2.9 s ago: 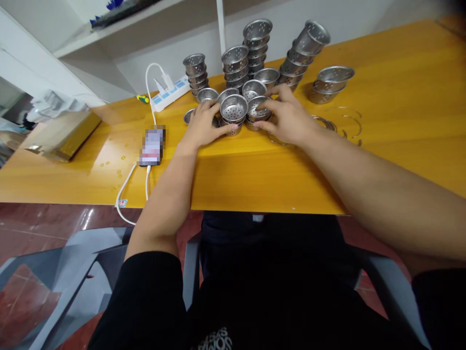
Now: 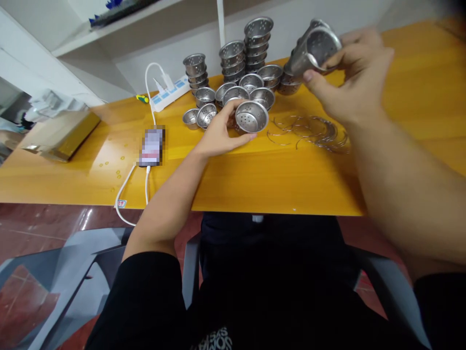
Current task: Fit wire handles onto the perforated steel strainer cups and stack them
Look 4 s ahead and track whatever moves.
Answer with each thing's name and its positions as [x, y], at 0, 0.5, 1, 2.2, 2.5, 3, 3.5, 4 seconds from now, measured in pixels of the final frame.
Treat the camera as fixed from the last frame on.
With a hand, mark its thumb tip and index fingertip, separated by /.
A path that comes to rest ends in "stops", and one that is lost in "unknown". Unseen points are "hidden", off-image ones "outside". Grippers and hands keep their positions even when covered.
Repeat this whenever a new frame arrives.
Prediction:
perforated steel strainer cup: [251, 117] [245, 123] [245, 123] [246, 123] [245, 121] [243, 115] stops
perforated steel strainer cup: [319, 50] [319, 95] [328, 91] stops
left hand: [261, 135]/[252, 103] [250, 143]/[245, 112] [249, 143]/[242, 115] [249, 144]/[244, 113] [250, 143]/[246, 109] [247, 138]/[246, 101] [251, 139]/[244, 97] [253, 140]/[244, 98]
right hand: [298, 81]/[314, 81] [305, 107]/[321, 106] [320, 119]/[322, 117] [311, 81]/[304, 77] [270, 98]/[276, 97] [274, 107]/[268, 106] [262, 108]/[272, 109] [267, 103]/[271, 107]

